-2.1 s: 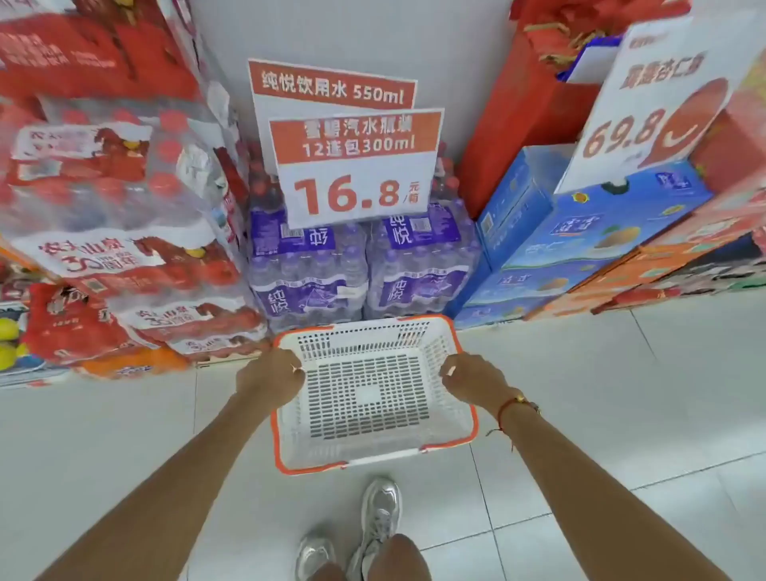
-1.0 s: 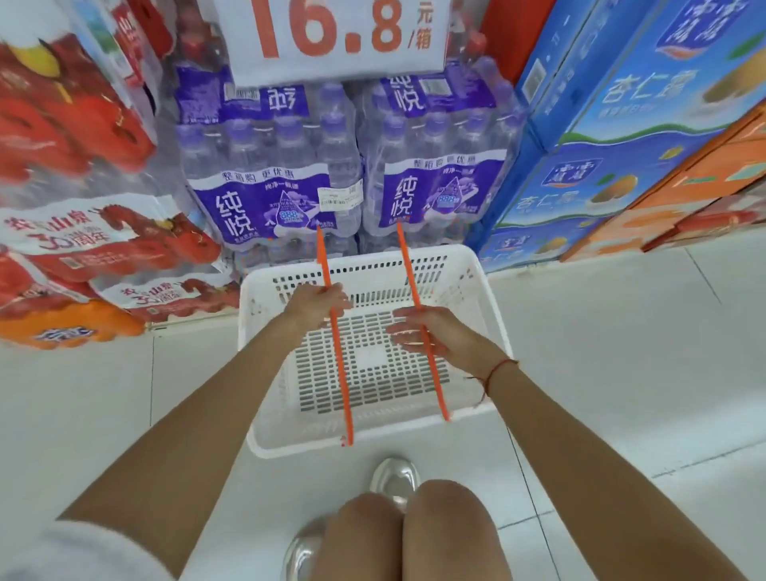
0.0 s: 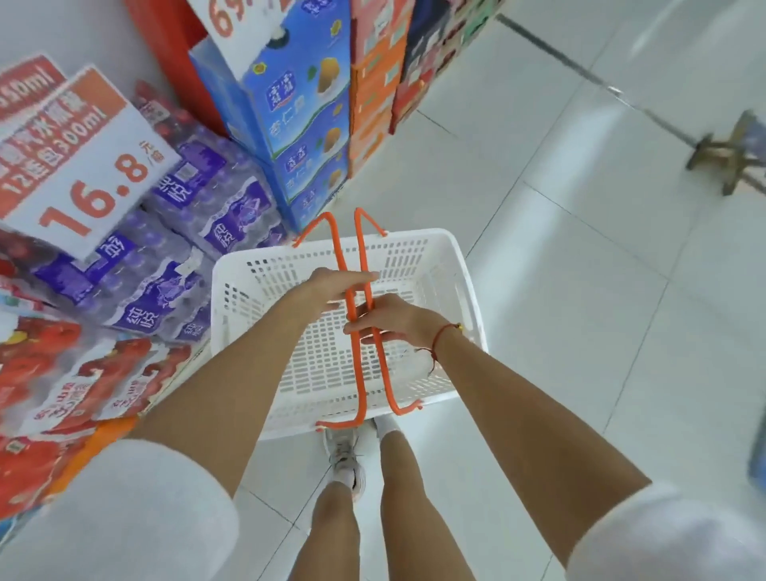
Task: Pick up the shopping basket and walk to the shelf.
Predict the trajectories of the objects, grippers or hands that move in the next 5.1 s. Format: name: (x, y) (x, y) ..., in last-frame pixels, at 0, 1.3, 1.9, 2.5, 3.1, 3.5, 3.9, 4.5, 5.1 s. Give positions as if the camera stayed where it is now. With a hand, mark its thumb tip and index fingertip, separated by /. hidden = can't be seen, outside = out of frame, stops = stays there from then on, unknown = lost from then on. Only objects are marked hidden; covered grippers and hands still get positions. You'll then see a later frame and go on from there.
white shopping basket with orange handles: (347, 329) (651, 236) (760, 153) outside outside outside outside outside outside
left hand: (383, 277)/(370, 284) (704, 220)/(682, 215) outside outside outside outside outside outside outside
right hand: (348, 332)/(349, 326) (666, 236)/(660, 236) outside outside outside outside outside outside outside

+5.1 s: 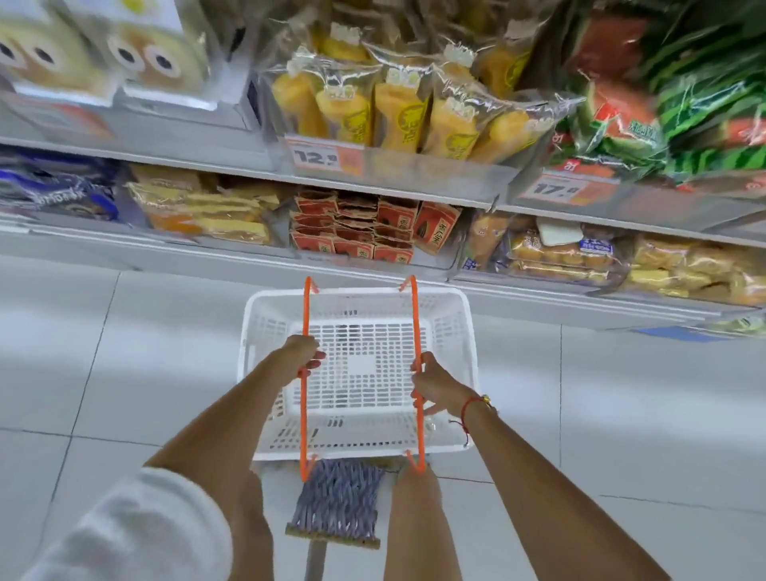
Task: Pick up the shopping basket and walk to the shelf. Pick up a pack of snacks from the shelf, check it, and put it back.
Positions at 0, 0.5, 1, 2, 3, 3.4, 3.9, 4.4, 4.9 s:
white shopping basket with orange handles: (359, 370) (328, 363) (342, 353) (344, 370) (336, 353) stops
clear plastic bin of sunflower seed packs: (371, 230) (371, 230) (371, 230) (371, 230) (371, 230) (373, 234) (372, 236) (368, 252) (365, 271)
left hand: (312, 345)/(315, 346) (294, 337)/(298, 340) (299, 319)/(302, 333) (276, 326)/(260, 307) (300, 290)/(300, 279) (348, 261)/(335, 247) (348, 259)/(336, 252) (346, 267)/(334, 256) (344, 287)/(332, 280)
right hand: (418, 381)/(410, 371) (394, 379)/(407, 364) (409, 352)/(415, 353) (422, 342)/(444, 324) (368, 294)/(367, 286) (391, 263)/(406, 259) (394, 265)/(404, 259) (392, 273)/(403, 273) (394, 292)/(398, 293)

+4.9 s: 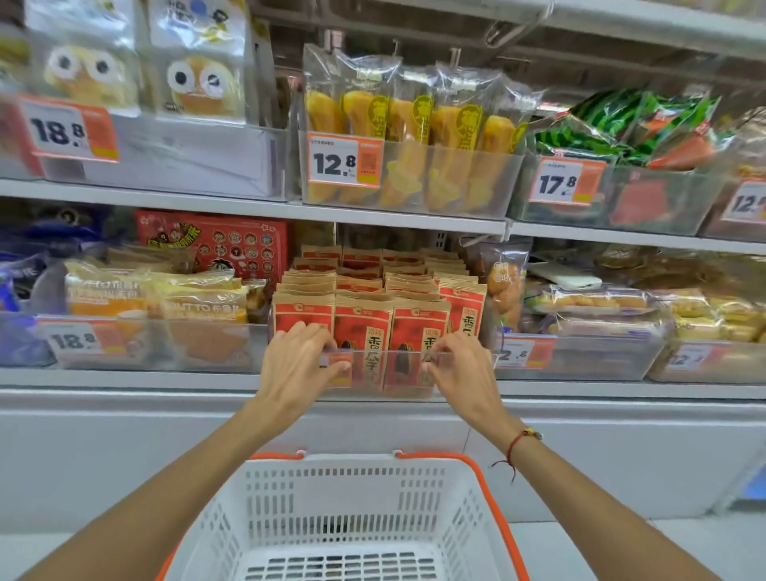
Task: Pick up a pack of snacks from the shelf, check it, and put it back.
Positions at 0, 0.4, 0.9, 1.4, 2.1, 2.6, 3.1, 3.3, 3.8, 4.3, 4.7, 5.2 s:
clear plastic bin of sunflower seed packs: (377, 339) (381, 355) (382, 348) (393, 350) stops
red and tan sunflower seed pack: (303, 323) (303, 323) (303, 323) (303, 323) (302, 330) (296, 294) (341, 420) (342, 383) (329, 346) (328, 340) (310, 367) (316, 363)
left hand: (349, 360)/(332, 350) (351, 378)/(332, 364) (349, 379)/(332, 358) (277, 326)/(257, 288) (284, 320)/(268, 300) (268, 297)/(260, 274) (318, 406)/(316, 394) (313, 372)/(314, 359) (313, 345)/(303, 325) (341, 366)/(314, 343) (335, 367)/(308, 352) (312, 364)/(323, 338)
right hand: (422, 364)/(430, 355) (431, 376)/(441, 367) (427, 373)/(442, 360) (333, 327)/(330, 309) (312, 305)/(316, 309) (311, 270)/(310, 250) (349, 401)/(339, 390) (354, 370)/(348, 356) (342, 356)/(349, 323) (335, 376)/(347, 326) (320, 405)/(312, 345) (303, 405)/(324, 324)

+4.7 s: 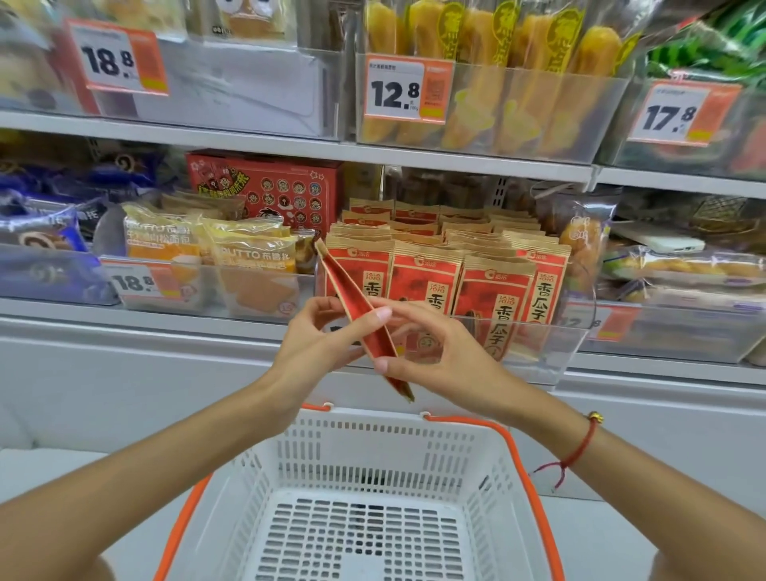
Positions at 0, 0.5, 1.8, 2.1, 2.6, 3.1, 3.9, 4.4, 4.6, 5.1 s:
red and tan sunflower seed pack: (363, 319) (367, 315) (392, 306) (361, 281) (384, 293) (378, 292) (350, 266) (354, 284) stops
left hand: (395, 317)/(361, 303) (368, 313)/(377, 289) (363, 296)/(371, 270) (337, 274)/(340, 255) (365, 283)/(376, 274) (353, 290)/(357, 272) (328, 256)/(330, 232) (334, 220)/(334, 239) (341, 234)/(335, 251) (346, 229)/(342, 221)
right hand: (375, 358)/(367, 293) (359, 356)/(380, 273) (413, 275)/(419, 256) (384, 307)/(391, 248) (375, 340)/(400, 280) (405, 294)/(378, 312) (365, 246)/(371, 202) (380, 253)/(380, 234) (381, 260)/(383, 252) (365, 244)/(369, 237)

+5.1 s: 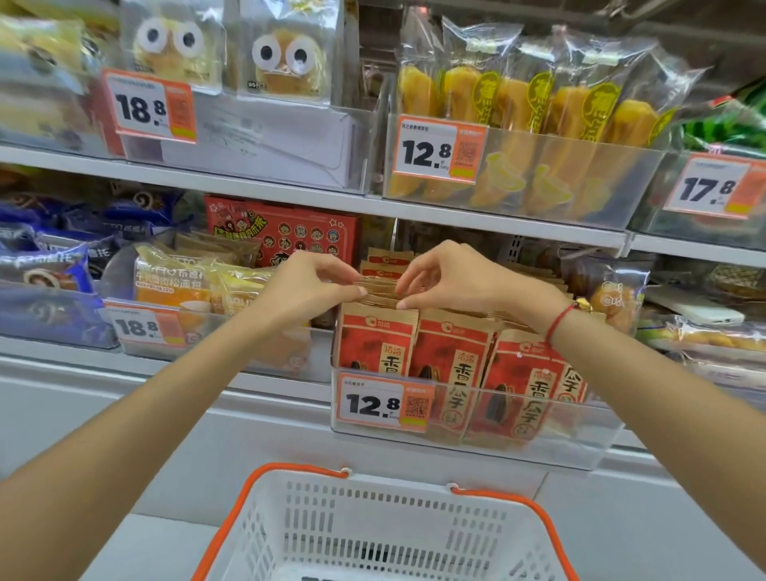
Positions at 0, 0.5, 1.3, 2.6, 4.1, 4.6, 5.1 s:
red and tan sunflower seed pack: (381, 300) (377, 302) (381, 244) (433, 423) (423, 379) (408, 372) (428, 440)
left hand: (371, 288)/(366, 279) (357, 299)/(356, 292) (356, 237)/(355, 228) (404, 392)/(412, 380) (392, 375)/(393, 345) (462, 403)/(428, 366) (405, 396)/(421, 382)
right hand: (391, 306)/(394, 297) (388, 298)/(401, 291) (404, 252)/(422, 216) (468, 381)/(447, 392) (456, 429)/(441, 376) (425, 432)/(437, 359) (438, 426)/(440, 370)

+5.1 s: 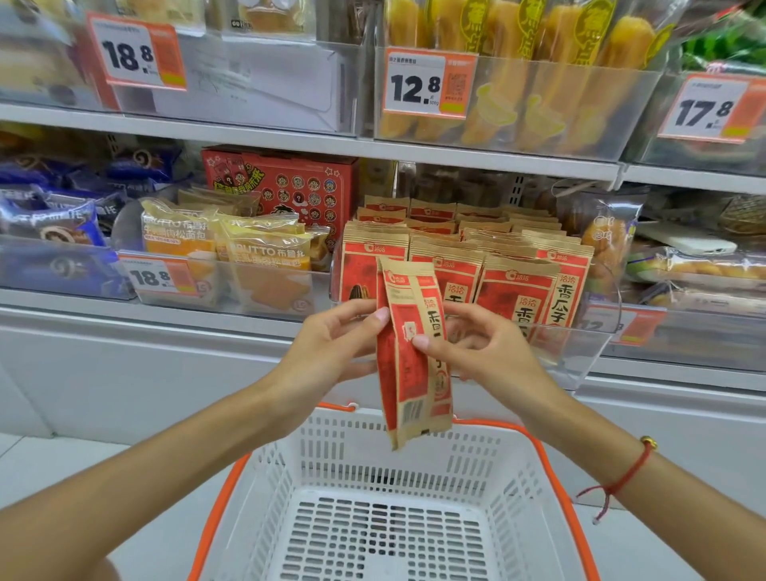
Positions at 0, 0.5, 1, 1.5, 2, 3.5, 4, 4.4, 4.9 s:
red and tan sunflower seed pack: (363, 276) (363, 276) (363, 276) (363, 276) (363, 276) (363, 276) (364, 279) (364, 285) (369, 290)
red and tan sunflower seed pack: (414, 352) (430, 340) (396, 290) (409, 288) (416, 295) (455, 135) (429, 147) (386, 196) (371, 229)
left hand: (391, 313)/(408, 304) (396, 302)/(416, 301) (362, 284)/(359, 262) (394, 294)/(379, 273) (379, 297)/(392, 287) (355, 271)/(348, 230) (355, 257)/(355, 247) (347, 257)/(355, 252) (343, 214)/(326, 200)
right hand: (421, 336)/(428, 296) (456, 298)/(468, 293) (434, 332)/(435, 292) (402, 354)/(441, 272) (436, 334)/(406, 304) (466, 148)/(478, 141) (436, 161)/(447, 148) (392, 209)/(397, 185) (386, 227)/(385, 217)

